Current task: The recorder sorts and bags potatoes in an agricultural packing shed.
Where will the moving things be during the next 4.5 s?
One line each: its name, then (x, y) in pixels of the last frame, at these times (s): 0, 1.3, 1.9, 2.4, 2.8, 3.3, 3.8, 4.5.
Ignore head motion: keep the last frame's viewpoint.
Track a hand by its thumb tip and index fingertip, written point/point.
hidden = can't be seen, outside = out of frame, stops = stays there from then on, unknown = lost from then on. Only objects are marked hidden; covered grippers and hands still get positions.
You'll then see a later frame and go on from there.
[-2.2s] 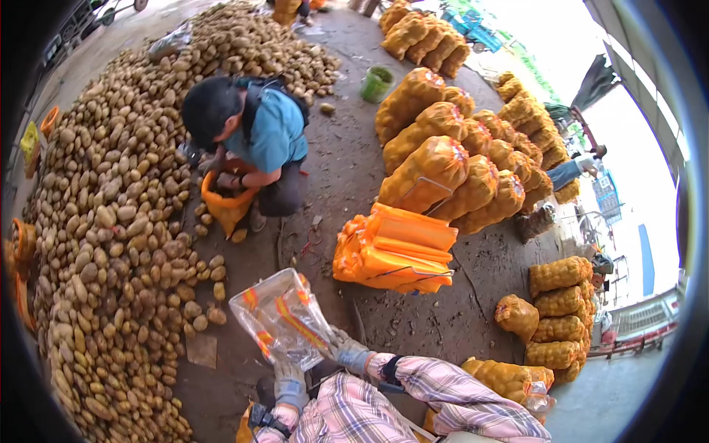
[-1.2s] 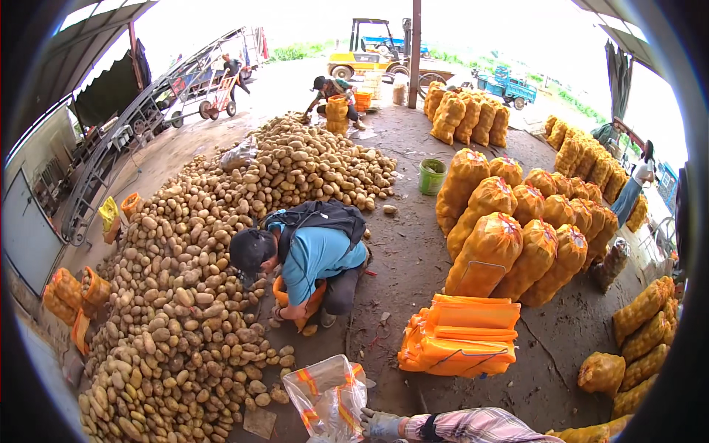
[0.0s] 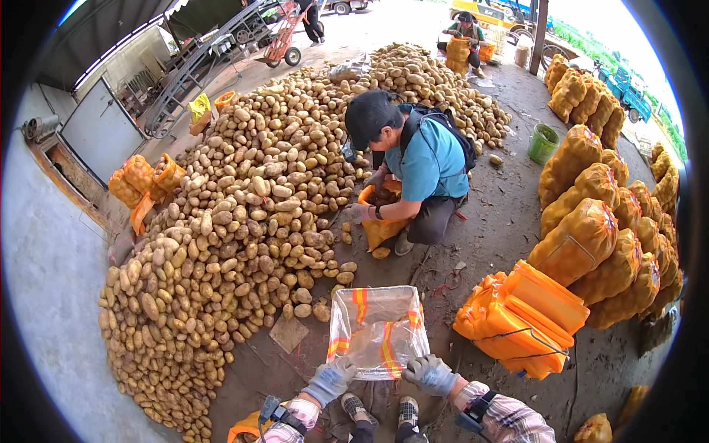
clear woven sack with orange and yellow stripes: (378, 330) (389, 346) (402, 339) (421, 349) (420, 346) (377, 338) (400, 313) (392, 304)
left hand: (347, 374)/(349, 370) (356, 390)/(342, 389) (336, 376)/(339, 367) (341, 382)/(338, 373) (346, 395)/(346, 390) outside outside outside
right hand: (409, 380)/(403, 372) (424, 387)/(428, 385) (443, 378)/(444, 367) (432, 385)/(440, 372) (447, 378)/(452, 368) (406, 297)/(401, 279) (404, 261)/(408, 263) (445, 285)/(441, 280)

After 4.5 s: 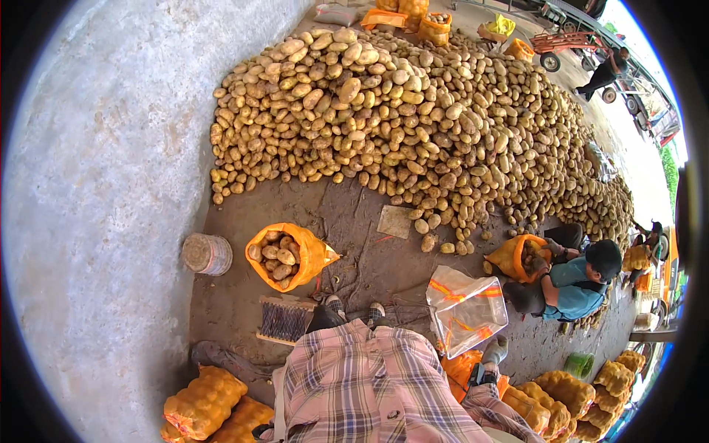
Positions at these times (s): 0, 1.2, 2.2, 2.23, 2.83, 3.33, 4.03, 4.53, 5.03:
open orange mesh bag of potatoes: (287, 256) (287, 256) (287, 256) (287, 256) (287, 256) (288, 259) (291, 263) (294, 268) (297, 270)
left hand: (290, 372)/(292, 367) (262, 383)/(262, 377) (266, 374)/(263, 367) (261, 370)/(259, 363) (193, 264)/(192, 261) (262, 263)/(260, 259) (256, 268)/(251, 260) (247, 270)/(246, 265) (248, 273)/(248, 277)
right hand: (494, 340)/(497, 335) (435, 352)/(434, 350) (438, 309)/(435, 307) (437, 309)/(434, 306) (367, 244)/(366, 239) (311, 265)/(325, 264) (313, 276)/(324, 276) (307, 283)/(317, 279) (308, 287)/(316, 284)

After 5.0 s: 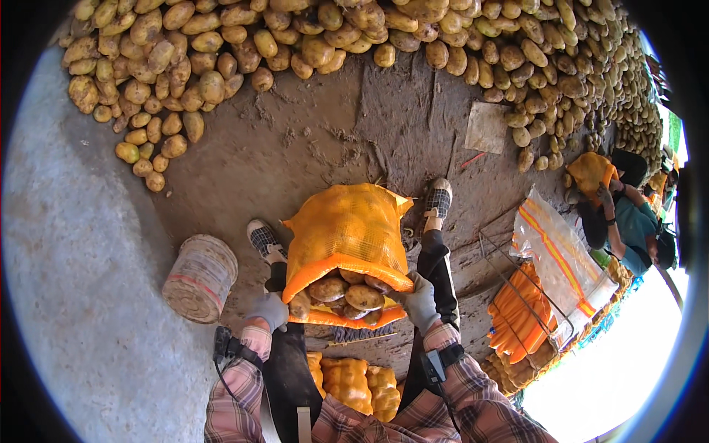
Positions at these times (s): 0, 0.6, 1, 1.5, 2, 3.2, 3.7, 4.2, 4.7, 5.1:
open orange mesh bag of potatoes: (347, 255) (347, 264) (341, 207) (340, 208) (322, 177) stops
small wooden folding stool with woven seat: (361, 333) (361, 333) (361, 333) (361, 333) (382, 308) (370, 277) hidden hidden hidden hidden
large muddy potato: (525, 159) (525, 159) (525, 159) (525, 159) (525, 159) (525, 159) (525, 159) (522, 157) (512, 163) (564, 228)
left hand: (281, 307)/(280, 303) (279, 324)/(275, 331) (266, 266)/(269, 282) (248, 245)/(250, 259) (354, 325)/(353, 297) (370, 295)/(366, 283) (371, 268)/(371, 256) (376, 239)/(377, 214) (283, 170)/(278, 156) (231, 213)/(227, 176)
right hand: (387, 292)/(395, 281) (417, 311)/(424, 301) (412, 253)/(414, 234) (418, 221)/(422, 199) (487, 247)/(495, 228) (584, 251)/(599, 227) (576, 262)/(585, 260) (510, 159)/(524, 161) (500, 162)/(515, 157) (542, 202)/(581, 220)

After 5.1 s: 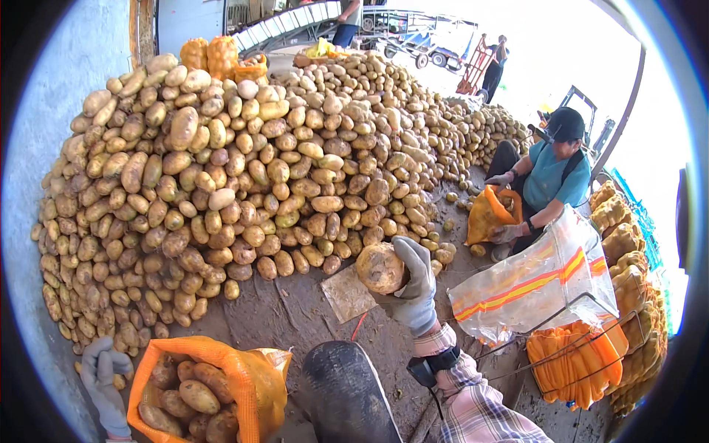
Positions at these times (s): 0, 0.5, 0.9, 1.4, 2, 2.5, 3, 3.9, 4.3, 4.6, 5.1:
open orange mesh bag of potatoes: (208, 393) (204, 406) (205, 407) (218, 384) (238, 390) (227, 391) (214, 391) (210, 391) (210, 391) (210, 391) (205, 411)
large muddy potato: (380, 268) (188, 393) (181, 404) (198, 362) (146, 404) (147, 401) (156, 373) hidden hidden hidden hidden
brown mottled potato: hidden hidden hidden hidden hidden hidden hidden (340, 262) (370, 287) (379, 281) (333, 300)
greenish oblong potato: (364, 260) (364, 260) (364, 260) (364, 260) (364, 260) (364, 260) (364, 260) (364, 260) (364, 260) (368, 264) (319, 277)
left hand: (101, 356)/(105, 345) (177, 390)/(156, 351) (171, 394)/(147, 366) (123, 372)/(112, 358) (165, 408)/(151, 385) (153, 409)/(141, 388) (144, 401)/(132, 383) (111, 385)/(119, 377) (113, 379)/(112, 377) (111, 376)/(120, 380) (127, 376)/(124, 367)
right hand: (370, 281)/(399, 241) (223, 406)/(166, 347) (217, 417)/(163, 363) (211, 355)/(203, 327) (159, 401)/(157, 381) (157, 411)/(155, 373) (155, 399)/(151, 384) (329, 262)/(342, 255) (372, 276)/(370, 269) (372, 267)/(377, 255) (336, 265)/(328, 274)

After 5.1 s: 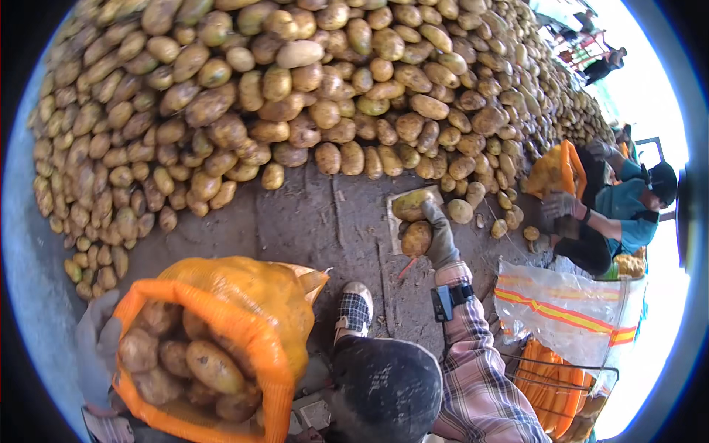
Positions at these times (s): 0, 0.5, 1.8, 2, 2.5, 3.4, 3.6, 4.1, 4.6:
open orange mesh bag of potatoes: (216, 343) (235, 322) (221, 304) (219, 307) (213, 329) (233, 328) (247, 313) (250, 302) (232, 330)
brown mottled potato: (417, 238) outside (344, 395) (624, 368) hidden hidden hidden hidden hidden
greenish oblong potato: (412, 205) (179, 399) (218, 361) stops
rounded tan potato: (460, 210) (460, 210) (460, 210) (460, 210) (460, 210) (400, 212) (206, 386) (162, 302) (144, 304)
left hand: (122, 316)/(119, 294) (154, 281)/(145, 264) (152, 269)/(153, 257) (138, 276)/(135, 266) (125, 298)/(123, 284) (152, 268)/(143, 257) (164, 259)/(157, 249) (164, 251)/(158, 239) (172, 295)/(153, 270)
right hand: (439, 200)/(421, 202) (165, 416)/(181, 364) (421, 405)/(391, 351) (616, 394)/(644, 347) (545, 250)/(553, 233) (408, 226)/(396, 186) (243, 378)/(229, 251) (186, 302)/(185, 255) (196, 283)/(207, 258)

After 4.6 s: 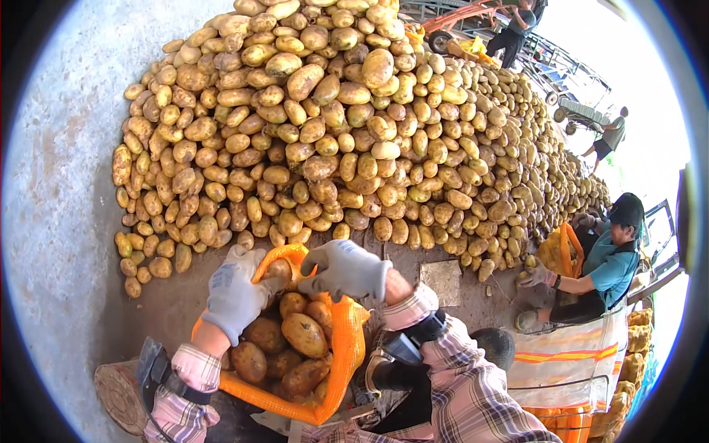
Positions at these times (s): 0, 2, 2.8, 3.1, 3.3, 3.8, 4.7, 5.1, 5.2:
smooth pale oval potato: (384, 151) (390, 152) (279, 308) stops
long muddy potato: (320, 167) (320, 167) (320, 167) (324, 161) (357, 170) (347, 296) (247, 378) (236, 383) (244, 382)
left hand: (277, 283)/(266, 261) (288, 272)/(277, 248) (280, 297)/(264, 261) (280, 302)/(269, 264) (278, 304)/(268, 265) (237, 346)/(197, 311) (252, 403)/(251, 406) (261, 414)/(234, 400) (260, 419)/(217, 392)
right hand: (306, 277)/(311, 265) (387, 163)/(389, 141) (311, 199)/(314, 180) (325, 181)/(329, 152) (363, 164)/(371, 156) (396, 267)/(366, 231) (271, 388)/(242, 343) (263, 392)/(229, 347) (296, 312)/(281, 288)

